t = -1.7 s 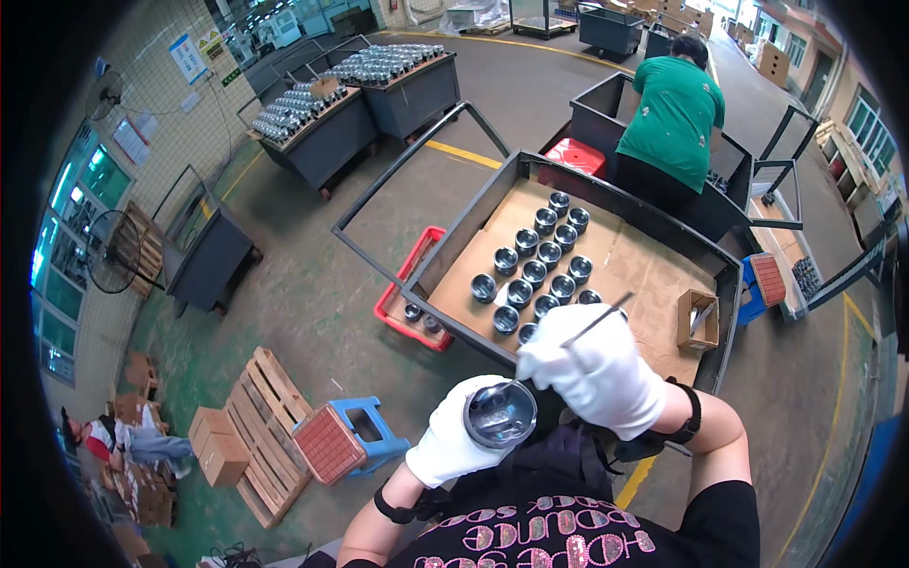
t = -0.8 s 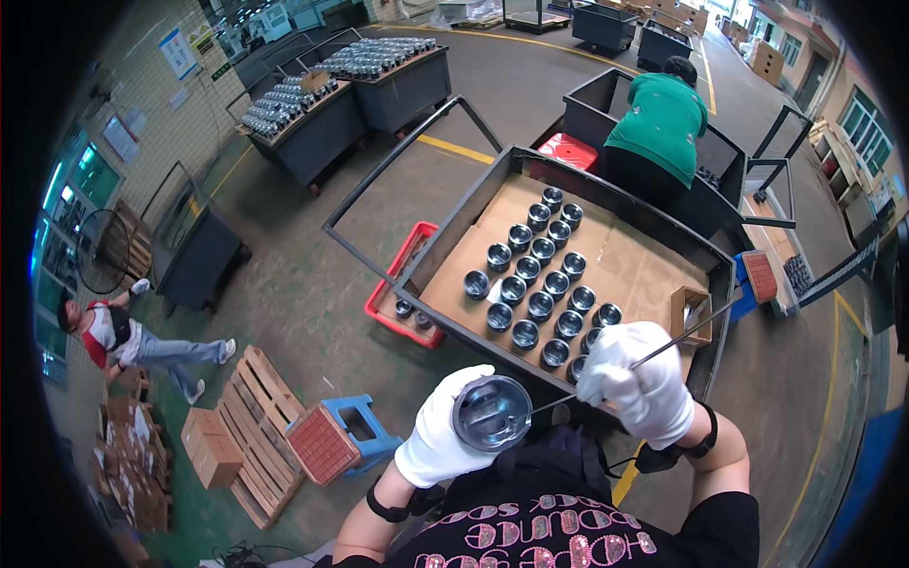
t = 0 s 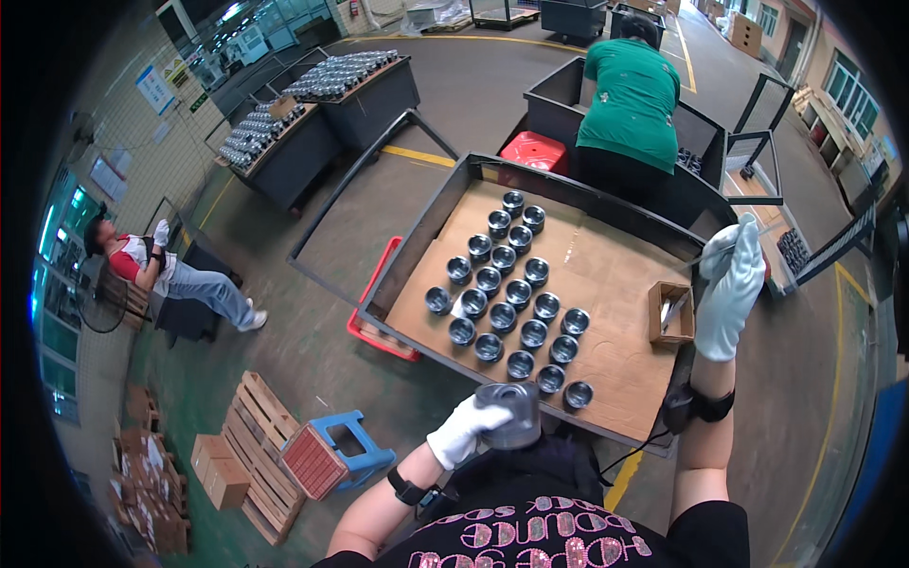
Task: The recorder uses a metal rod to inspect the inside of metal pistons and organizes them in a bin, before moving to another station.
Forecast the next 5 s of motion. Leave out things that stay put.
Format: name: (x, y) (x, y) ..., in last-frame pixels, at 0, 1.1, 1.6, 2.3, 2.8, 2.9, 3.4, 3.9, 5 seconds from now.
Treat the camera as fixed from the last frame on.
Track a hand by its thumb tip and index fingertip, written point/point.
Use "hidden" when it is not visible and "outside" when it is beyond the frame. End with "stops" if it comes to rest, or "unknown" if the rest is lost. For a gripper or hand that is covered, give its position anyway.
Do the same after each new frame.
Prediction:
thin metal rod: (713, 251) hidden (677, 337) stops
metal piston: (508, 415) (505, 383) (526, 368) (532, 372) (568, 352) (567, 352) (541, 354) (568, 295) (573, 322)
left hand: (508, 414)/(518, 388) (490, 370)/(541, 364) (546, 369)/(539, 357) (517, 366)/(515, 357) (534, 358)/(532, 355) (546, 356)/(542, 351) (554, 373)/(533, 341) (457, 375)/(448, 361) (449, 477)/(443, 482)
right hand: (741, 227)/(714, 237) (658, 368)/(659, 361) (630, 328)/(619, 330) (557, 350)/(524, 351) (568, 340)/(542, 346) (569, 342)/(544, 348) (554, 352)/(536, 358) (593, 300)/(590, 293) (612, 443)/(610, 442)

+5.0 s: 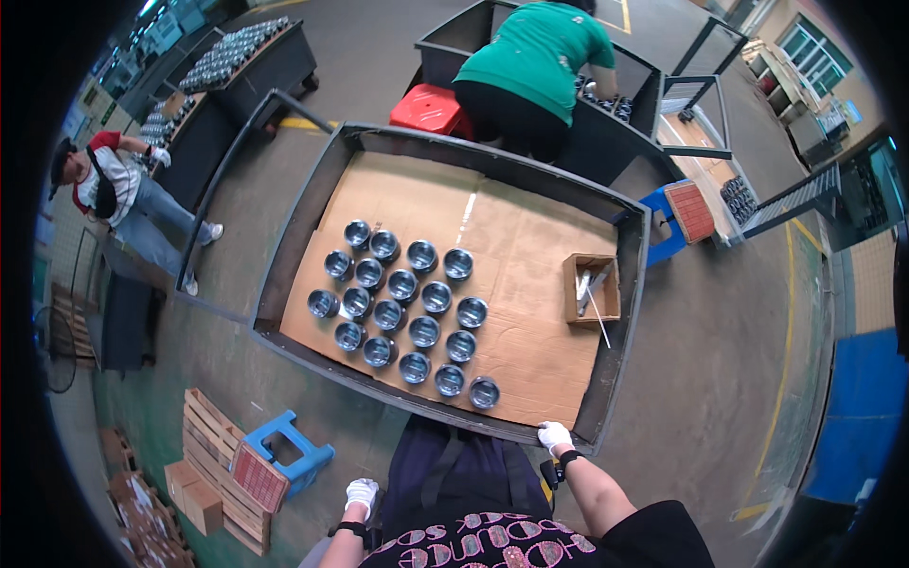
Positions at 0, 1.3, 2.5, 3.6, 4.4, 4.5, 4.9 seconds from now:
left hand: (376, 481)/(373, 485) (433, 508)/(434, 506) (487, 530)/(487, 528) (477, 519)/(479, 518) (466, 531)/(470, 530) (452, 536)/(455, 535) (444, 426)/(443, 421)
right hand: (539, 428)/(537, 426) (538, 444)/(540, 437) (402, 426)/(395, 420) (432, 467)/(433, 462) (493, 410)/(498, 405) (493, 409)/(494, 402) (509, 397)/(502, 373)

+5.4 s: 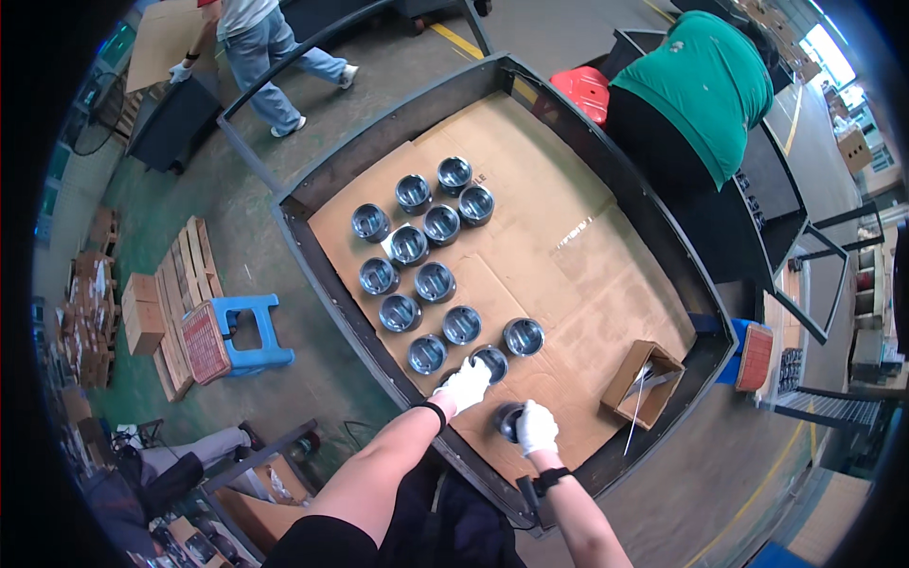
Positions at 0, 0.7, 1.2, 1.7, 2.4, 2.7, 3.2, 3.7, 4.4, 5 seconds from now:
metal piston: (524, 337) hidden hidden (160, 551) hidden hidden hidden hidden hidden hidden
metal piston: (513, 420) hidden hidden (195, 541) hidden hidden hidden hidden hidden hidden
metal piston: (489, 364) (267, 531) hidden outside hidden hidden hidden hidden hidden outside
metal piston: (453, 383) (324, 543) outside outside hidden hidden hidden hidden hidden outside
metal piston: (371, 222) (371, 222) (371, 222) (371, 222) (371, 222) (371, 222) (371, 222) (358, 243) (337, 284) (196, 536)
metal piston: (413, 193) (413, 193) (413, 193) (413, 193) (413, 193) (413, 193) (413, 193) (413, 193) (289, 238) (169, 549)
metal piston: (409, 244) (409, 244) (409, 244) (409, 244) (409, 244) (409, 244) (409, 244) (406, 246) (277, 338) (203, 404)
metal piston: (378, 275) (378, 275) (378, 275) (378, 275) (378, 275) (378, 275) (378, 275) (376, 280) (291, 368) (236, 435)
left hand: (484, 382)/(481, 362) (307, 540)/(306, 538) outside outside outside outside (311, 471)/(313, 466) (373, 246)/(386, 231) (336, 256)/(332, 252) (196, 530)/(199, 532)
right hand: (528, 412)/(527, 411) (489, 337)/(490, 328) (383, 409)/(381, 393) (188, 534)/(182, 535) outside/(188, 566) (225, 472)/(225, 455) (407, 366)/(408, 349) (392, 292)/(393, 269) (506, 306)/(505, 313) (235, 407)/(237, 414)

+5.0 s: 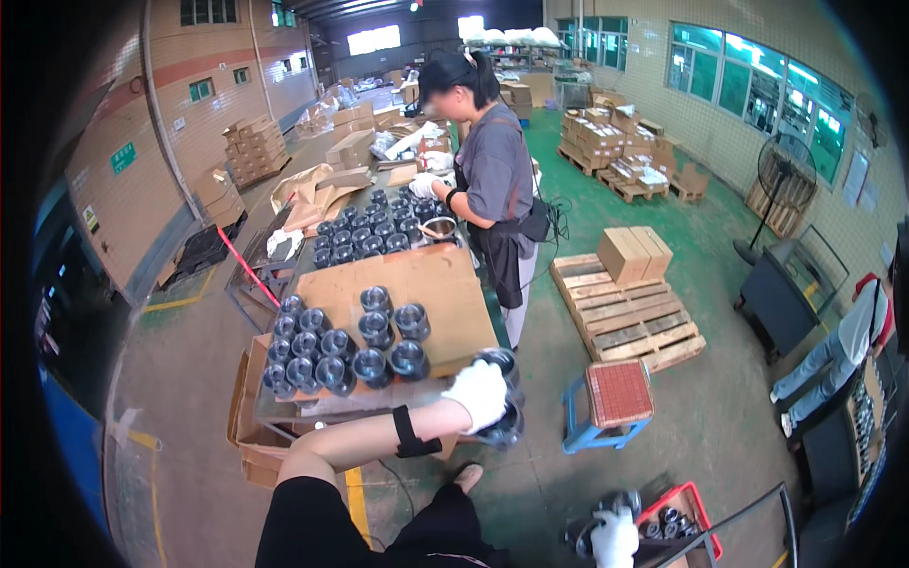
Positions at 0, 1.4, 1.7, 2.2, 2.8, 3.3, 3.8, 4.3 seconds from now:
metal piston: outside outside outside outside outside (509, 548) (310, 372) (321, 286)
metal piston: outside outside outside outside outside outside (485, 320) (407, 258)
metal piston: outside outside outside outside outside outside (481, 379) (421, 292)
left hand: (495, 401)/(488, 394) (503, 473)/(511, 472) (576, 561)/(580, 556) outside outside (522, 554)/(505, 547) (322, 378)/(329, 383) (336, 296)/(337, 298)
right hand: (599, 521)/(593, 518) (589, 453)/(589, 442) outside outside outside outside (498, 358)/(489, 353) (419, 277)/(418, 279)

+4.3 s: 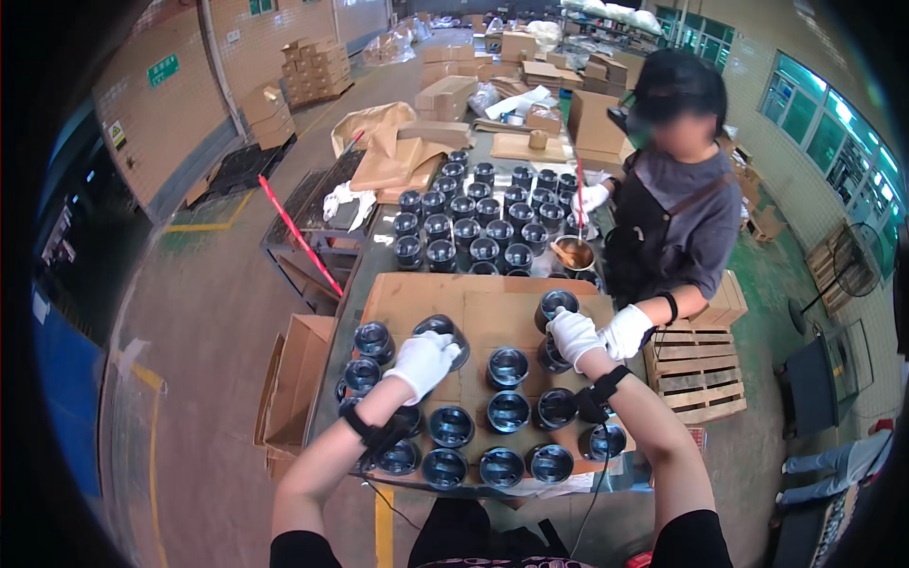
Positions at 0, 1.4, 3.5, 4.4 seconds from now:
left hand: (455, 351)/(450, 344) outside outside outside
right hand: (556, 328)/(552, 327) outside outside outside

